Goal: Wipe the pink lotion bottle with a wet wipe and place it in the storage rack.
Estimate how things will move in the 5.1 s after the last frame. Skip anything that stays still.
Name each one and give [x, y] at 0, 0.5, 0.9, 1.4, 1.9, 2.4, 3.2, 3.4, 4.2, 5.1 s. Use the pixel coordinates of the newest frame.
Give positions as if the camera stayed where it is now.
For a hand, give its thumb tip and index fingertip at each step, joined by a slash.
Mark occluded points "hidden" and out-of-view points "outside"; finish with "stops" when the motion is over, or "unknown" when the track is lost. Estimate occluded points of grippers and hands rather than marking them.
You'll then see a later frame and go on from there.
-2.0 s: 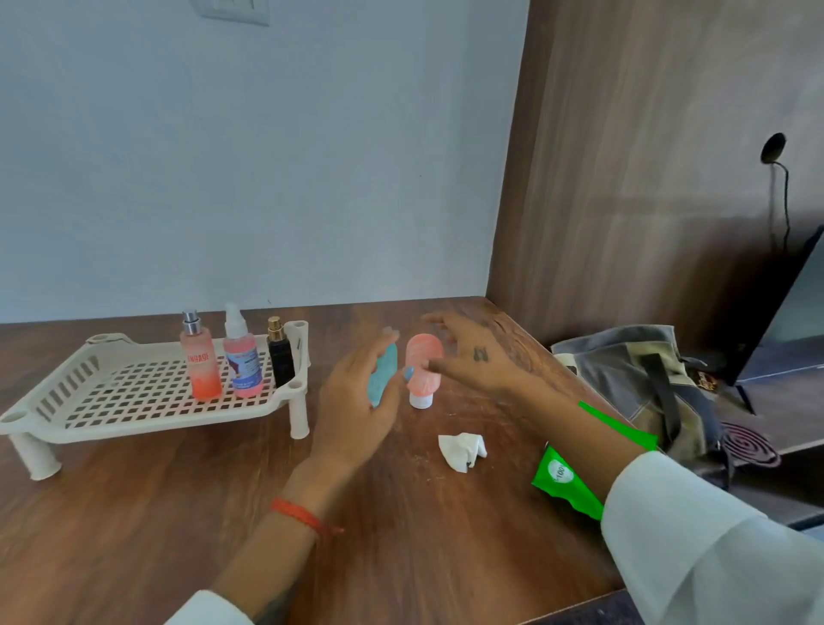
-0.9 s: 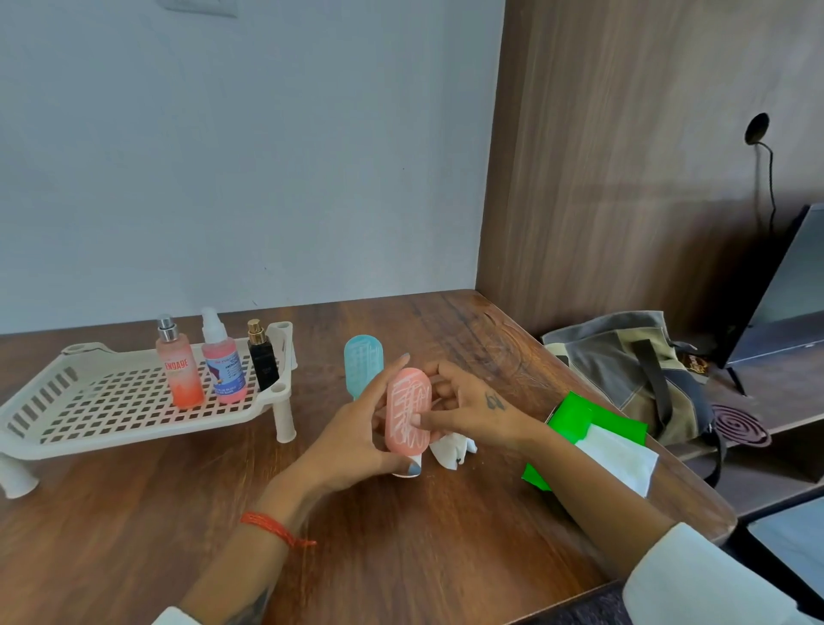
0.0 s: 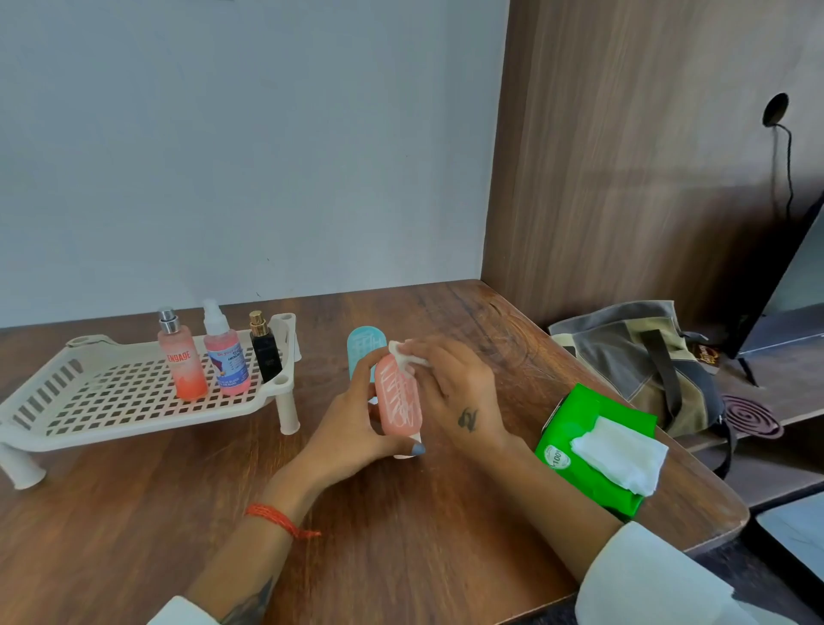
crumpled white wet wipe: [406, 357] [413, 362] [418, 361] [395, 376] [387, 402] [400, 389] [394, 427] [417, 401] [430, 400] [411, 408]
right hand: [405, 363]/[402, 343] [423, 370]/[417, 348] [424, 364]/[413, 346] [414, 388]/[395, 375] [408, 404]/[385, 399] [418, 389]/[402, 379] [414, 424]/[391, 416] [431, 403]/[413, 388] [433, 399]/[426, 386] [425, 412]/[416, 402]

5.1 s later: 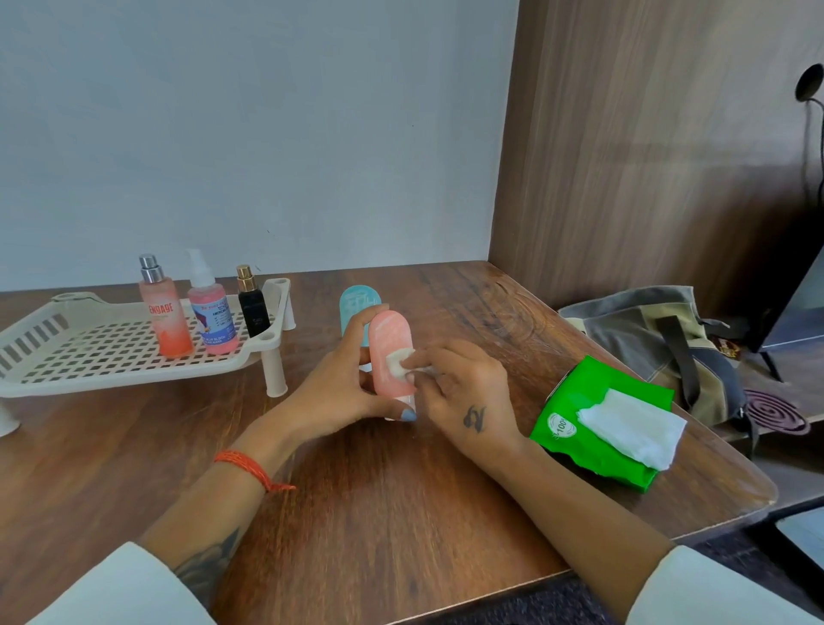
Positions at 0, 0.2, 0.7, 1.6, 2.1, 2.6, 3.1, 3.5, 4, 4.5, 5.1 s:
crumpled white wet wipe: [402, 363] [419, 350] [419, 352] [390, 322] [389, 321] [409, 317] [382, 340] [392, 325] [389, 331] [411, 329] [388, 347]
left hand: [417, 410]/[392, 304] [420, 415]/[398, 303] [419, 415]/[400, 305] [421, 417]/[410, 301] stops
right hand: [420, 374]/[410, 362] [428, 353]/[422, 342] [429, 358]/[415, 341] [404, 351]/[389, 322] [402, 356]/[392, 322] [423, 331]/[413, 300] [398, 350]/[383, 339] [407, 354]/[396, 322] [411, 343]/[396, 321] [421, 343]/[413, 326] [412, 356]/[391, 345]

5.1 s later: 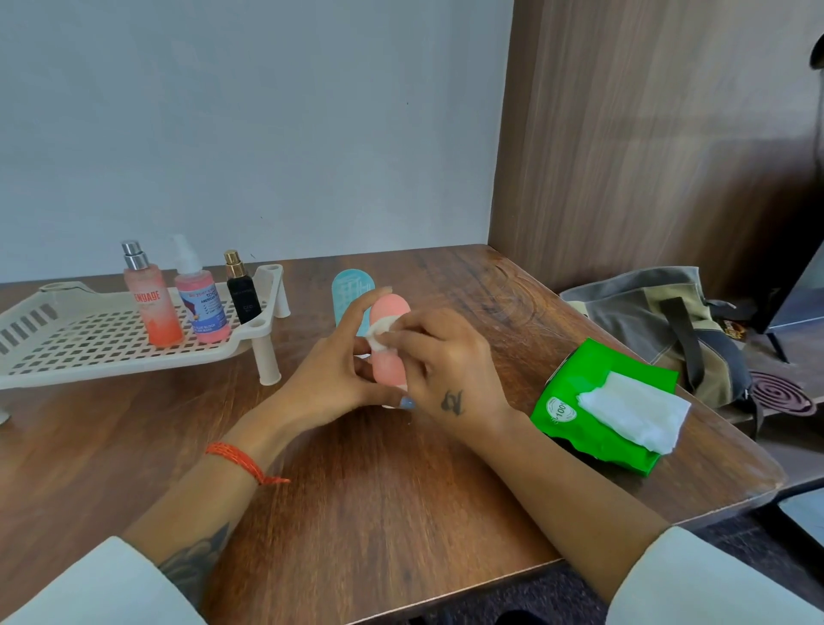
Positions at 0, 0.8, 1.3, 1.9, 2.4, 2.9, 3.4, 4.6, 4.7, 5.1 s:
pink lotion bottle: [388, 353] [388, 336] [392, 348] [387, 341] [387, 354] [390, 341] [392, 345] [395, 349] [396, 348] [389, 351]
crumpled white wet wipe: [381, 332] [372, 354] [407, 314] [374, 357] [379, 308] [387, 374] [392, 360] [424, 324] [424, 333] [411, 342]
right hand: [405, 341]/[385, 330] [399, 357]/[386, 356] [413, 322]/[411, 310] [406, 368]/[374, 362] [400, 335]/[385, 303] [406, 375]/[389, 376] [415, 364]/[396, 359] [428, 321]/[428, 319] [424, 331]/[429, 334] [418, 336]/[412, 329]

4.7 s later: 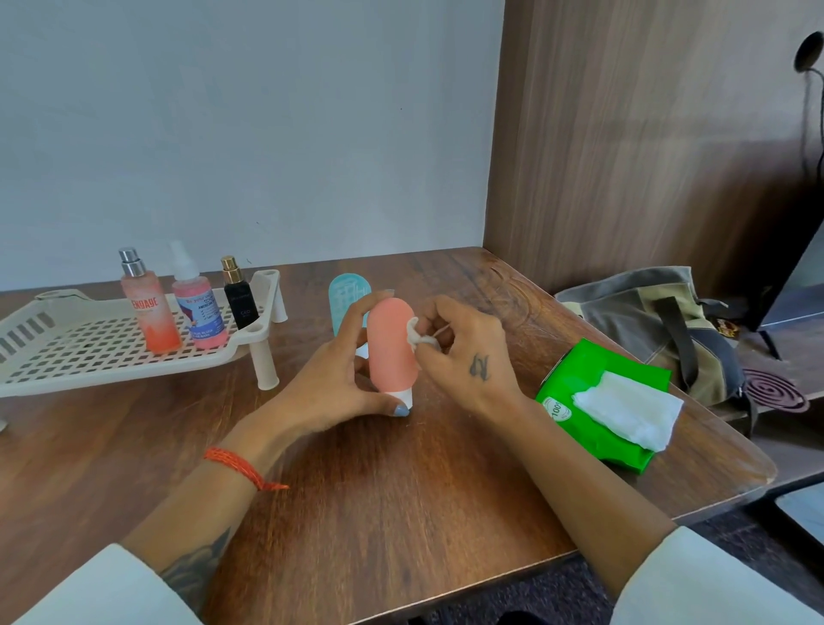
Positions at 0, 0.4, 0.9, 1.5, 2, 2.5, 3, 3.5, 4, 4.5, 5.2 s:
crumpled white wet wipe: [420, 335] [407, 344] [396, 306] [383, 314] [376, 332] [380, 338] [408, 335] [413, 351] [412, 369] [409, 339] [380, 347]
right hand: [420, 333]/[425, 336] [414, 338]/[408, 331] [413, 321]/[397, 292] [407, 329]/[384, 298] [397, 341]/[376, 316] [398, 345]/[381, 323] [406, 338]/[404, 323] [408, 352]/[411, 342] [408, 368]/[414, 364] [409, 335]/[408, 333] [402, 353]/[377, 338]

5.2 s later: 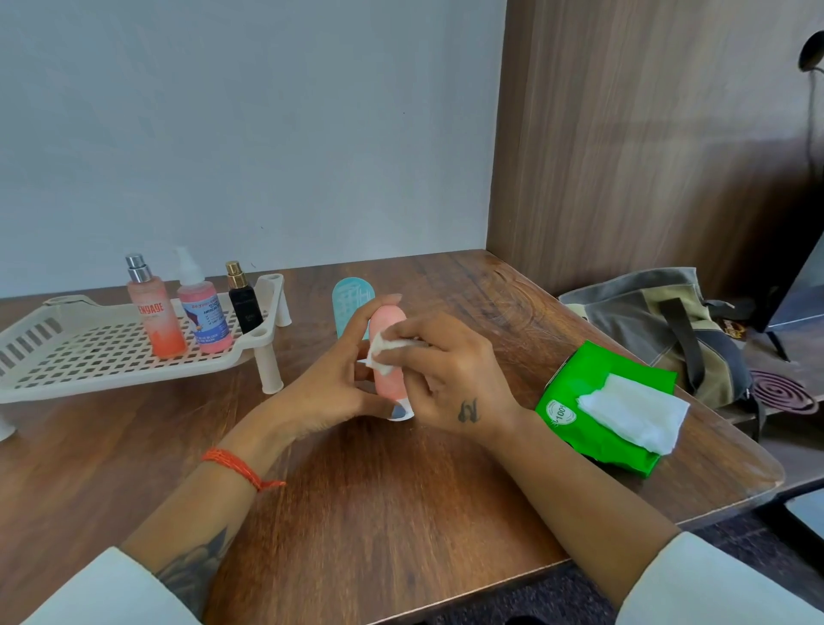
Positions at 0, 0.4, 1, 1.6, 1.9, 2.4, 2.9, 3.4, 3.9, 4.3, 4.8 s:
crumpled white wet wipe: [384, 350] [394, 318] [388, 320] [392, 319] [414, 325] [401, 321] [388, 326] [379, 323] [408, 316] [408, 320] [378, 329]
right hand: [405, 357]/[381, 342] [408, 342]/[398, 307] [408, 344]/[396, 308] [405, 341]/[390, 309] [427, 326]/[418, 305] [414, 329]/[405, 310] [400, 337]/[394, 318] [402, 342]/[390, 317] [421, 316]/[414, 305] [418, 325]/[411, 316] [403, 346]/[389, 323]

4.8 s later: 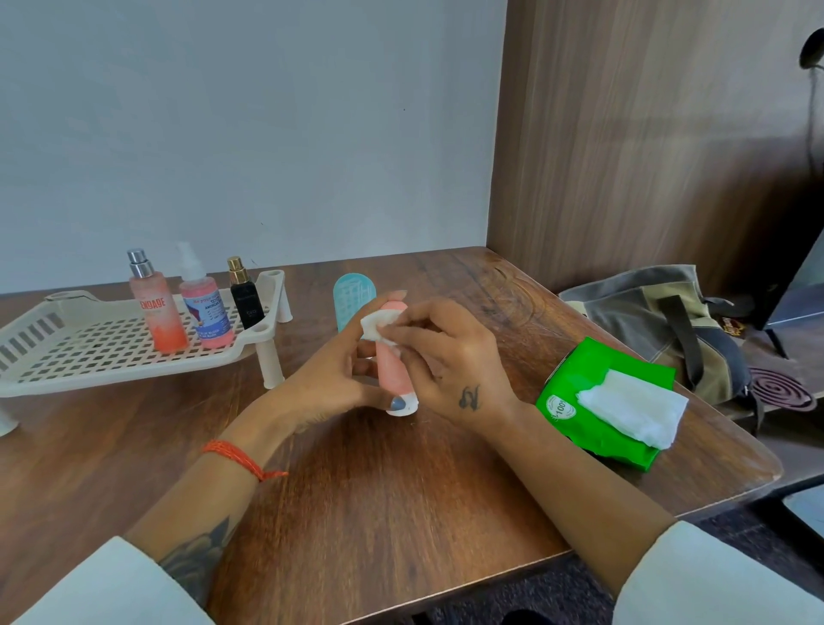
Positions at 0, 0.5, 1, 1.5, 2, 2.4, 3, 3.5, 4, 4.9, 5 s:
crumpled white wet wipe: [379, 325] [385, 320] [392, 319] [386, 380] [380, 375] [399, 321] [406, 394] [413, 350] [418, 321] [416, 311] [407, 316]
right hand: [404, 341]/[389, 318] [399, 334]/[393, 314] [408, 331]/[400, 311] [402, 388]/[390, 382] [395, 381]/[380, 376] [415, 328]/[406, 318] [420, 376]/[424, 383] [420, 350]/[417, 349] [427, 324]/[421, 319] [421, 312]/[419, 309] [407, 318]/[406, 305]

